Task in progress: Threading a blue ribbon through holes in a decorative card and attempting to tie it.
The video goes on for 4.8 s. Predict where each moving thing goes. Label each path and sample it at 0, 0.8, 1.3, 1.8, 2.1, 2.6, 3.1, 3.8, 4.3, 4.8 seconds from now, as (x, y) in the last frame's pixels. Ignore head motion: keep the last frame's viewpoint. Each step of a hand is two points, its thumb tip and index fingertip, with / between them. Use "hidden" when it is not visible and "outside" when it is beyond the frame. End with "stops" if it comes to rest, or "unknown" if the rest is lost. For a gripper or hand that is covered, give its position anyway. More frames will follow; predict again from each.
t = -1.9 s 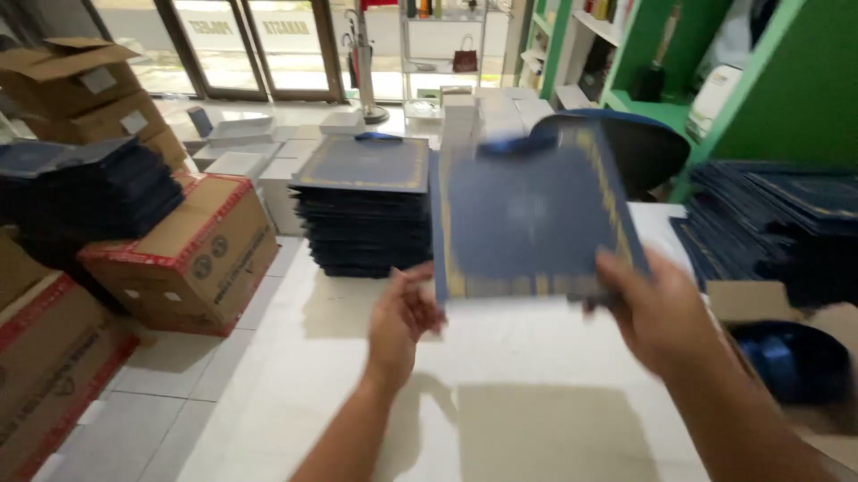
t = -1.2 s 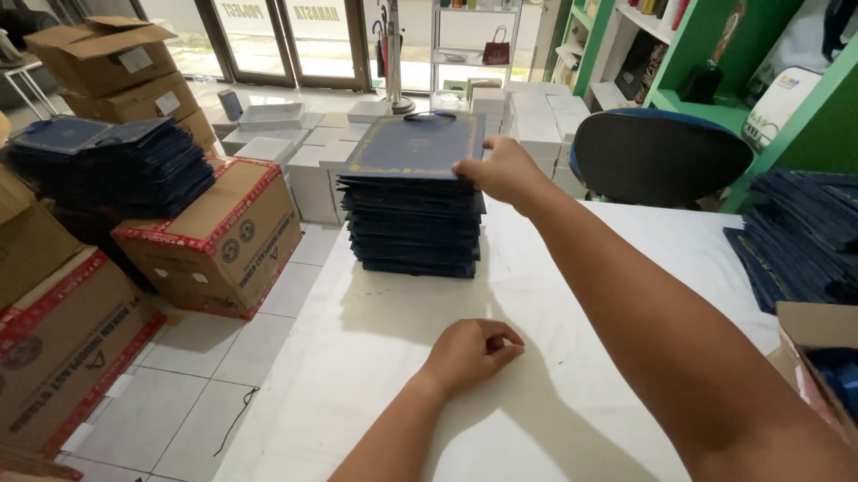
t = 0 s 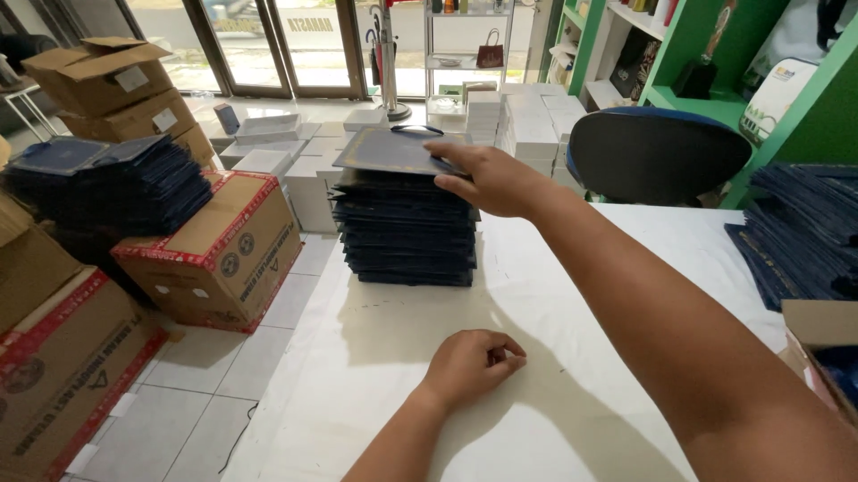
navy gold-bordered thank-you card: hidden outside outside outside outside (619, 438) (607, 434) (599, 439) (605, 433) (605, 433)
blue satin ribbon strip: hidden hidden hidden hidden hidden hidden hidden outside (591, 418) (646, 378)
left hand: (517, 360)/(519, 363) (489, 367)/(492, 367) (484, 354)/(486, 366) (510, 362)/(512, 369) (520, 366)/(519, 367) (569, 416)/(569, 339) (576, 465)/(586, 379) (570, 470)/(582, 384) (597, 425)/(584, 352) (563, 387)/(535, 393)
right hand: (438, 179)/(423, 146) (640, 349)/(653, 268) outside outside unknown

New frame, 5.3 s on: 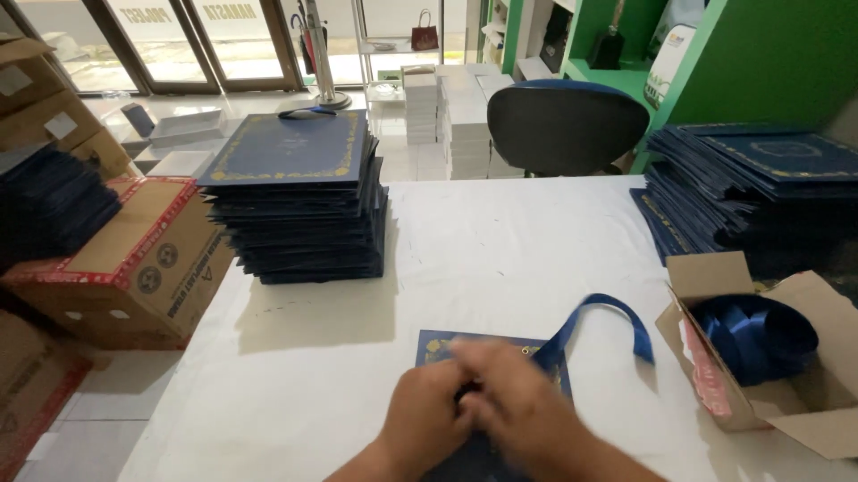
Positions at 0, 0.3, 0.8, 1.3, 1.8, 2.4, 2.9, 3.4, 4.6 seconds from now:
left hand: (477, 398)/(477, 389) (481, 398)/(490, 391) (482, 375)/(465, 394) (475, 374)/(476, 349) (478, 379)/(478, 376) (473, 367)/(477, 349) (474, 371)/(477, 366) (474, 374)/(474, 378) (476, 382)/(477, 384)
right hand: (468, 398)/(455, 347) (472, 391)/(459, 343) (487, 382)/(487, 370) (489, 374)/(490, 372) (486, 382)/(477, 381) (488, 367)/(486, 379) (486, 372)/(482, 381) (485, 378)/(482, 377) (492, 385)/(486, 390)

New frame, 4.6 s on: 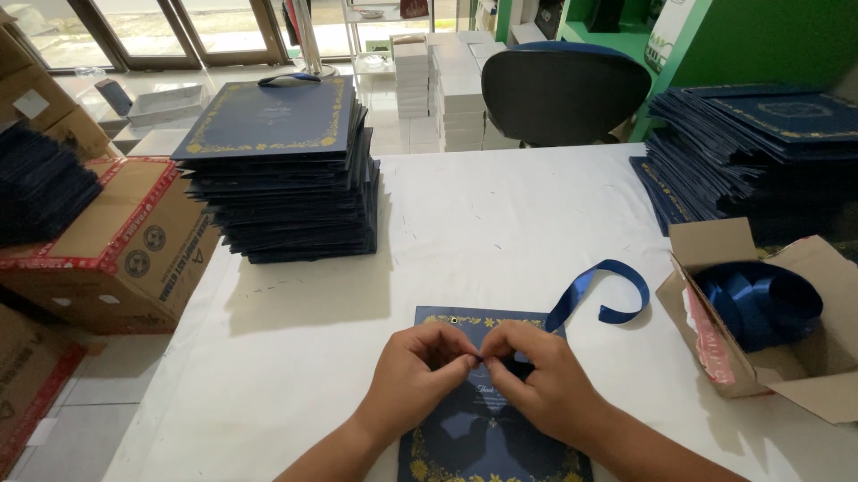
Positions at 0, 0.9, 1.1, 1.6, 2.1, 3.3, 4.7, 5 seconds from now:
navy gold-bordered thank-you card: (493, 394) (493, 394) (493, 394) (493, 394) (493, 394) (488, 438) (462, 452) (456, 453)
blue satin ribbon strip: (576, 292) (594, 302) (595, 305) (595, 306) (592, 303) (601, 304) (590, 307) (581, 306)
left hand: (473, 356)/(475, 358) (462, 364)/(479, 365) (465, 366)/(481, 362) (461, 357)/(476, 354) (470, 347)/(469, 364) (474, 383)/(461, 360) (442, 372)/(463, 369) (460, 382)/(462, 376)
right hand: (490, 358)/(484, 363) (488, 355)/(488, 364) (482, 347)/(486, 368) (484, 351)/(486, 362) (480, 359)/(478, 357) (500, 337)/(502, 342) (479, 381)/(479, 376) (478, 391)/(487, 392)

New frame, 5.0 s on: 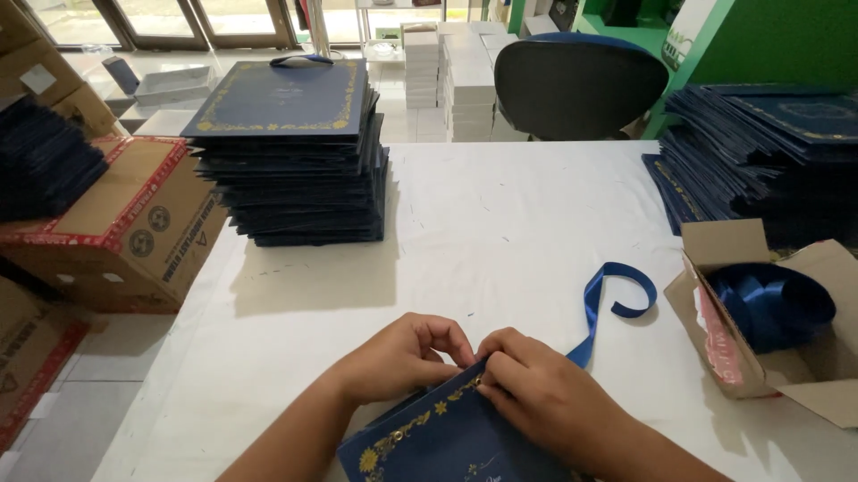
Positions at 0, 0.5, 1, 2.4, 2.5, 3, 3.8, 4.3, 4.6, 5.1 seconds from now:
navy gold-bordered thank-you card: (463, 445) (474, 439) (494, 437) stops
blue satin ribbon strip: (594, 303) (561, 324) (548, 331) (439, 307) (438, 311) (443, 319) (470, 336) (482, 334) (498, 341) (492, 345)
left hand: (468, 374)/(470, 369) (422, 290)/(422, 281) (467, 324)/(465, 329) (476, 304)/(486, 313) (452, 286)/(475, 286) (417, 272)/(459, 268) (493, 363)/(505, 357) (494, 339)/(478, 341) (497, 344)/(477, 351) (486, 335)/(471, 349)
right hand: (485, 384)/(494, 385) (481, 383)/(491, 362) (536, 318)/(552, 306) (485, 348)/(471, 337) (475, 362)/(464, 350) (482, 337)/(465, 324) (497, 356)/(482, 319) (492, 352)/(489, 323) (502, 352)/(504, 305) (512, 342)/(501, 330)

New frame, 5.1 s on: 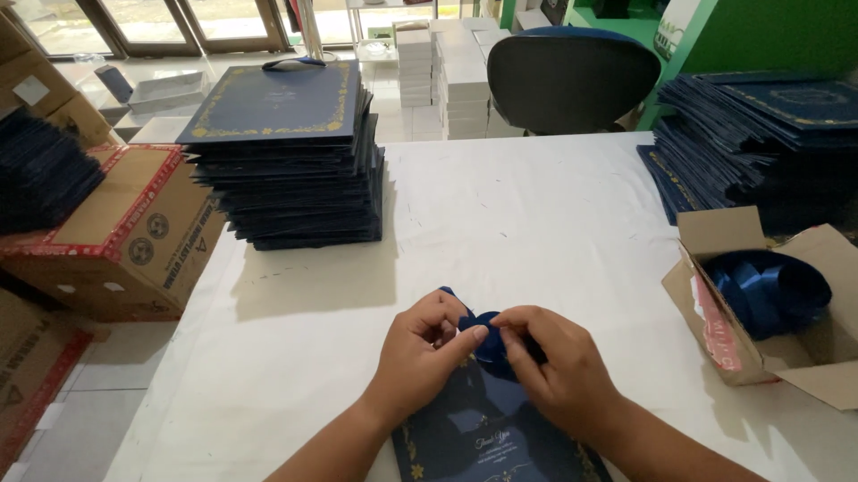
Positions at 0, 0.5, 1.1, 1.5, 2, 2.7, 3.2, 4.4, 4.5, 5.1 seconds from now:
left hand: (482, 328)/(467, 342) (482, 330)/(477, 302) (482, 325)/(487, 315) (486, 330)/(489, 316) (485, 330)/(489, 328) (485, 332)/(488, 327) (484, 333)/(489, 328) (470, 341)/(482, 339) (470, 341)/(482, 345) (482, 342)/(482, 340)
right hand: (507, 334)/(496, 323) (500, 336)/(497, 331) (503, 331)/(496, 333) (500, 329)/(495, 333) (501, 336)/(495, 331) (501, 333)/(497, 330) (498, 337)/(495, 335) (495, 346)/(486, 348) (491, 353)/(485, 348) (492, 340)/(486, 343)

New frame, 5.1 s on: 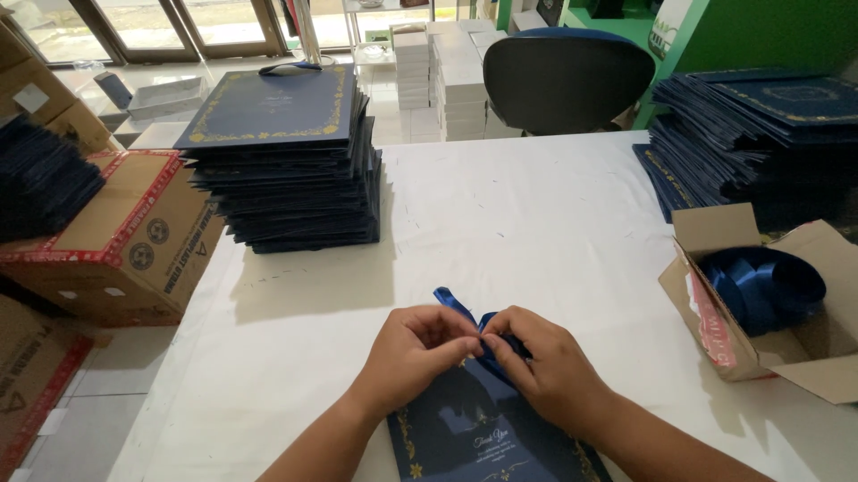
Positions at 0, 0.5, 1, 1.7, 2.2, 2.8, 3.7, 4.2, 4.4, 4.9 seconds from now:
navy gold-bordered thank-you card: (488, 428) (488, 428) (488, 428) (487, 422) (536, 388) (544, 389) (548, 394) stops
blue satin ribbon strip: (485, 332) (482, 327) (480, 326) (483, 329) (507, 288) (510, 293) (515, 296) (515, 299) stops
left hand: (479, 342)/(479, 340) (470, 334)/(473, 349) (469, 343)/(468, 355) (436, 369)/(421, 364) (457, 342)/(463, 351) (463, 357)/(472, 355) (468, 363)/(478, 359) (465, 370)/(478, 363) (469, 374)/(478, 363) (467, 377)/(474, 369)
right hand: (489, 339)/(484, 343) (485, 345)/(477, 340) (479, 359)/(479, 351) (486, 342)/(486, 342) (476, 361)/(480, 366) (475, 367)/(484, 375) (475, 372)/(486, 376) (477, 379)/(483, 380) stops

